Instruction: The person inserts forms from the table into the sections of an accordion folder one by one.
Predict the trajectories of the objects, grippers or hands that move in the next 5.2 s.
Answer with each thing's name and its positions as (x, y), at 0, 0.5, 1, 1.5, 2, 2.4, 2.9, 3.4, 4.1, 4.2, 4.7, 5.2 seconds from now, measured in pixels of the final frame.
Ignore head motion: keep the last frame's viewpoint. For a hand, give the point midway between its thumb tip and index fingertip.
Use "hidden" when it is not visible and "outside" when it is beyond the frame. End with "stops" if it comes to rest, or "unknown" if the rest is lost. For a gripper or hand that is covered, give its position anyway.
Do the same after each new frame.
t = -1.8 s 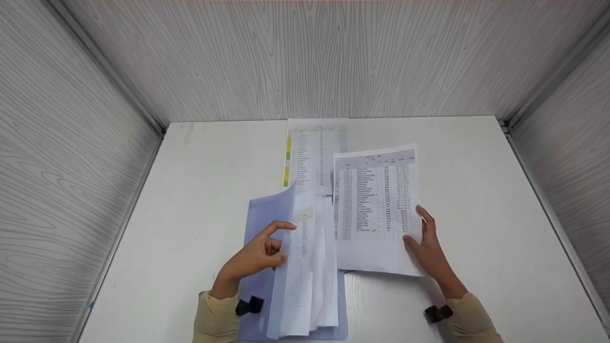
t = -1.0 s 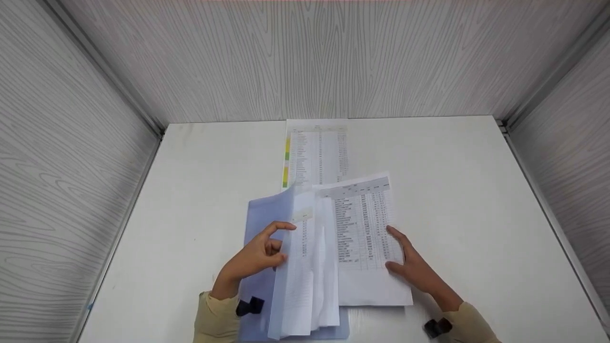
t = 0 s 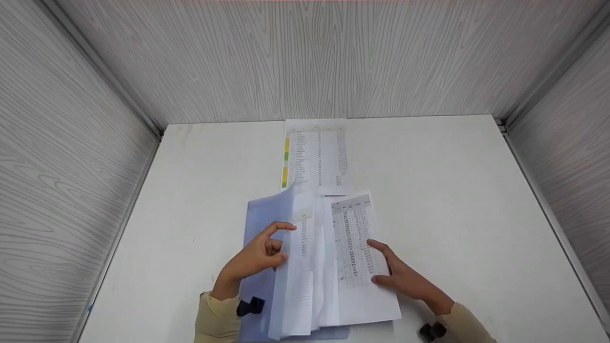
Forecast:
printed form with gray table: (350, 257) (345, 259) (344, 260) (343, 261) (342, 261) (338, 261) (337, 261) hidden hidden hidden hidden hidden
right hand: (364, 254) (348, 255) (339, 258) (337, 255) (344, 248) (335, 251) (335, 254) (334, 253) (348, 199) (347, 196) (345, 183) (344, 180)

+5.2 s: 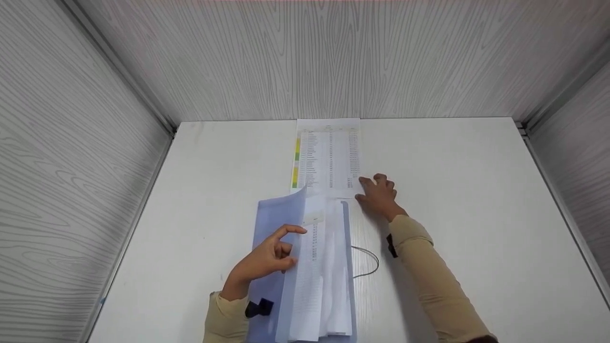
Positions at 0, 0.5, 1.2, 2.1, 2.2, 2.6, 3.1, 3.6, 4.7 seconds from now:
printed form with yellow and green stripe: (329, 157) (334, 161) (364, 176) (379, 192) (379, 192) (381, 194) (381, 194) (382, 196) (385, 197)
right hand: (355, 182) (367, 184) (408, 194) (419, 218) (419, 219) (415, 212) (407, 196) stops

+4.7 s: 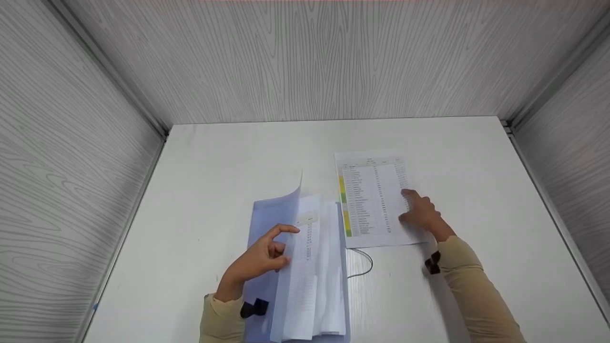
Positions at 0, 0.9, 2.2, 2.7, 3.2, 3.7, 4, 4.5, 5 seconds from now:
printed form with yellow and green stripe: (378, 196) (384, 199) (396, 183) (381, 179) (369, 186) (364, 203) (362, 217) (357, 240) (362, 256)
right hand: (399, 199) (409, 199) (425, 186) (407, 184) (393, 191) (388, 206) (387, 217) (384, 235) (381, 252)

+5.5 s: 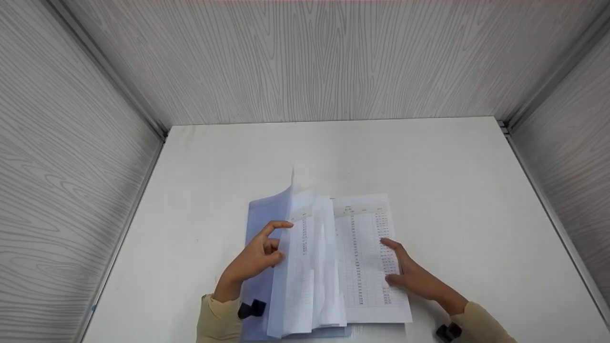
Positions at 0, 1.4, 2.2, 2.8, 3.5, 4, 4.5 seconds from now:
printed form with yellow and green stripe: (361, 258) (350, 258) (345, 261) (344, 261) (341, 260) (337, 261) hidden
right hand: (379, 253) (347, 251) (338, 255) (346, 242) (336, 241) (330, 242) (339, 240)

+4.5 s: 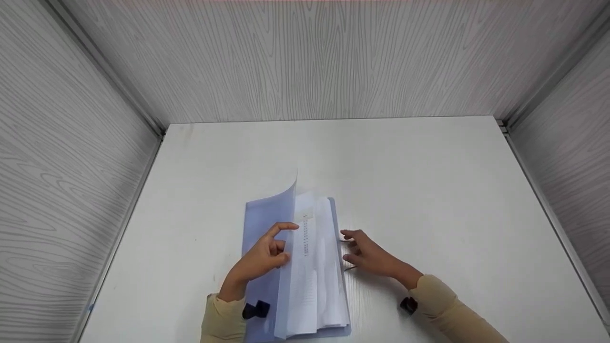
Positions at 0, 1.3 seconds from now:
left hand: (290, 238) (323, 249)

